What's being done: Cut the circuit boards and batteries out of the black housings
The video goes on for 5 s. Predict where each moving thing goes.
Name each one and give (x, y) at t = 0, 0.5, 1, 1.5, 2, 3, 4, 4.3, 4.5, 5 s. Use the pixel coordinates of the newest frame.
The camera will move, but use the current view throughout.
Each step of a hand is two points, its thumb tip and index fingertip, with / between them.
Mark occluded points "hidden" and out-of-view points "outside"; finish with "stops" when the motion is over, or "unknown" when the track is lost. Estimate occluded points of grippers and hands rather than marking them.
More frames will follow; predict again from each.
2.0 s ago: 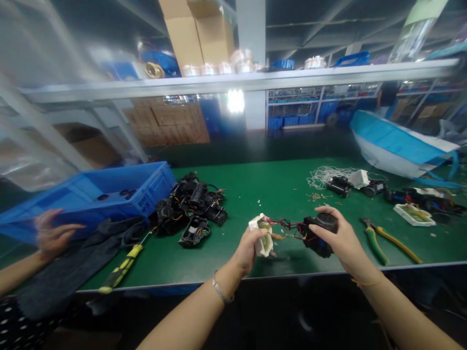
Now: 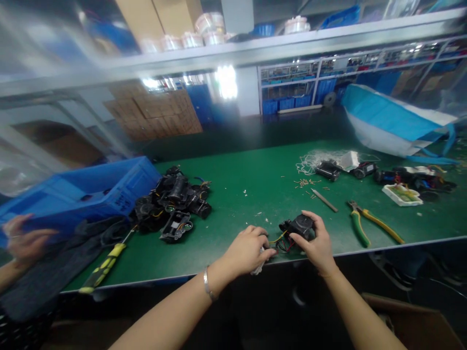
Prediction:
white tray with green circuit board: (258, 262) (238, 246) (236, 247) (236, 248) (236, 247) (236, 247) (236, 246) (235, 246) (236, 247) (252, 265)
green and yellow cutting pliers: (366, 221) (362, 220) (375, 249) (303, 274) (296, 271) (294, 268) (292, 264) (293, 265) (294, 265) (363, 231)
left hand: (275, 252)/(270, 251) (273, 244)/(273, 239) (277, 243)/(274, 243) (280, 245)/(273, 244) (277, 252)/(272, 242) (274, 253)/(273, 244) (274, 247)/(274, 244) (275, 246)/(275, 245) (275, 245)/(276, 244) (272, 245)/(274, 234)
right hand: (295, 233)/(304, 213) (355, 229)/(378, 219) (392, 270)/(355, 245) (315, 309)/(302, 269) (308, 302)/(291, 261) (299, 289)/(288, 255) (291, 271)/(291, 253) (291, 272)/(290, 253) (291, 271)/(290, 253) (348, 239)/(368, 221)

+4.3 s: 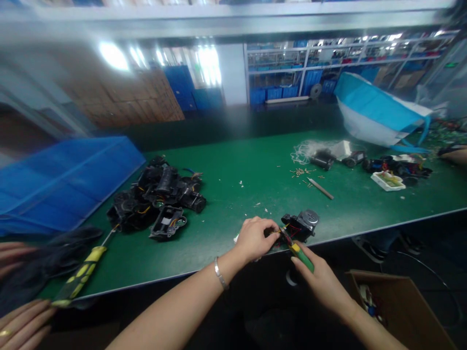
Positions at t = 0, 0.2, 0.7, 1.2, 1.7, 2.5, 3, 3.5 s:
white tray with green circuit board: (237, 238) (238, 239) (256, 255) (258, 254) (260, 246) (254, 223) (249, 222) (247, 218)
black housing with wires: (301, 226) (301, 226) (301, 226) (301, 226) (305, 222) (295, 219) (289, 213) (289, 213)
green and yellow cutting pliers: (298, 252) (299, 252) (364, 215) (362, 210) stops
thin metal pry blade: (320, 189) (320, 189) (320, 189) (320, 189) (320, 189) (320, 189) (315, 187) (262, 224)
left hand: (279, 235)/(278, 234) (279, 234)/(279, 233) (276, 234)/(277, 224) (274, 231)/(276, 221) (265, 274)/(270, 223) (247, 206)/(259, 207) (258, 218)/(255, 212) (257, 219)/(252, 213)
right hand: (296, 259)/(292, 241) (296, 258)/(293, 241) (350, 223)/(367, 206) (328, 213)/(330, 195) (309, 217)/(306, 206) (309, 201)/(305, 198) (315, 192)/(314, 188) (264, 227)/(259, 224)

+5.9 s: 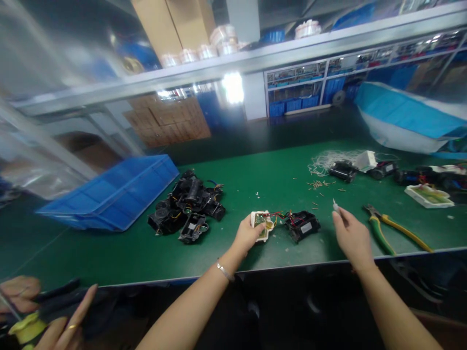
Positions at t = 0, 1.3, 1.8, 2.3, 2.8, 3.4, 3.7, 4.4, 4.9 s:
white tray with green circuit board: (261, 226) (264, 234) (257, 265) (267, 294) (301, 300) (285, 285) (280, 287) (295, 276) (292, 269)
black housing with wires: (303, 226) (307, 217) (269, 222) (256, 222) (261, 225) (266, 227) (251, 218) (263, 230) (273, 242)
thin metal pry blade: (337, 210) (356, 219) stops
small blue battery: hidden hidden hidden hidden hidden hidden (327, 250) (320, 231) (320, 231)
left hand: (268, 224)/(265, 216) (269, 243)/(270, 222) (276, 229)/(266, 198) (247, 216)/(244, 195) (255, 216)/(250, 197) (256, 211)/(254, 199) (243, 208)/(243, 198) (268, 228)/(258, 202) (283, 261)/(283, 223)
right hand: (334, 217)/(332, 210) (317, 214)/(319, 203) (283, 217)/(276, 205) (257, 244)/(270, 214) (277, 241)/(274, 236) (273, 251)/(274, 258) (294, 241)/(288, 247) (314, 235)/(304, 239) (307, 215)/(299, 222)

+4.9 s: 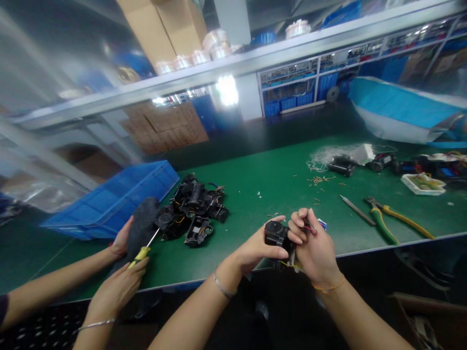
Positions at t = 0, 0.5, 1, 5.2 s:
white tray with green circuit board: (298, 262) (295, 262) (318, 280) hidden
black housing with wires: (277, 238) (268, 237) (281, 245) hidden
left hand: (288, 256)/(286, 219) (286, 246)/(278, 223) (300, 266)/(293, 240) (304, 244)/(303, 225)
right hand: (309, 210)/(302, 217) (312, 216)/(319, 241) (332, 233)/(350, 267) (431, 197)/(444, 188)

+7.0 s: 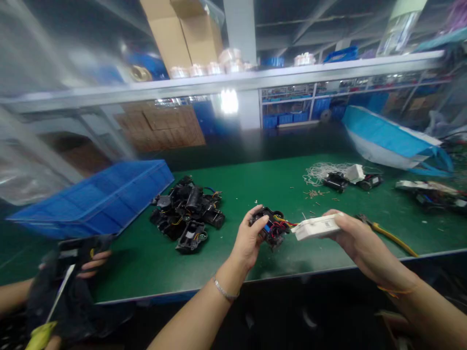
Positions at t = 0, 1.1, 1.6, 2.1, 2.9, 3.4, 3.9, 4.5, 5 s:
green and yellow cutting pliers: (379, 230) (379, 230) (371, 229) (378, 241) (309, 275) (294, 263) (298, 260) stops
white tray with green circuit board: (317, 227) (304, 249) stops
black housing with wires: (269, 227) (265, 234) (265, 238) (265, 239) (267, 242) stops
left hand: (268, 219)/(262, 208) (273, 234)/(272, 223) (275, 248)/(271, 225) (273, 255)/(268, 223) (273, 260)/(273, 228) stops
right hand: (332, 217)/(322, 224) (321, 267)/(312, 253) (365, 234)/(376, 223) (369, 251)/(378, 234) (315, 292)/(293, 271) (291, 268)/(279, 264) (292, 269)/(283, 261) (287, 275)/(279, 266) (287, 268)/(280, 266)

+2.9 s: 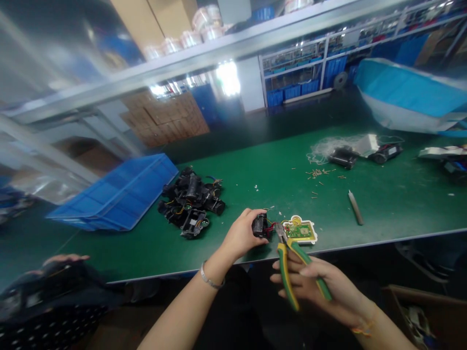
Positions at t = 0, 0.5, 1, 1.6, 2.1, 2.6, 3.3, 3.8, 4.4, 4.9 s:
green and yellow cutting pliers: (293, 261) (280, 247) (285, 245) (284, 249) (284, 248) (285, 248) (318, 229) (385, 210) stops
white tray with green circuit board: (300, 231) (300, 231) (300, 231) (300, 231) (300, 231) (300, 231) (300, 231) (300, 231) (293, 236) (308, 218)
black housing with wires: (262, 227) (263, 227) (262, 228) (263, 227) (263, 227) (263, 227) (260, 225) (257, 224) (248, 215) (233, 207)
left hand: (268, 243)/(267, 213) (266, 241)/(268, 214) (266, 243)/(268, 215) (266, 242)/(268, 215) (267, 242)/(268, 216) (267, 243)/(269, 216) (270, 243)/(266, 213) (266, 239)/(261, 212) (246, 207)/(238, 197) (232, 200)/(220, 194)
right hand: (303, 274)/(282, 254) (282, 251)/(271, 247) (284, 252)/(277, 244) (279, 257)/(273, 249) (280, 251)/(274, 248) (277, 250)/(277, 245) (319, 236)/(308, 225) (350, 206)/(353, 190) (288, 244)/(285, 216) (300, 224)/(302, 200)

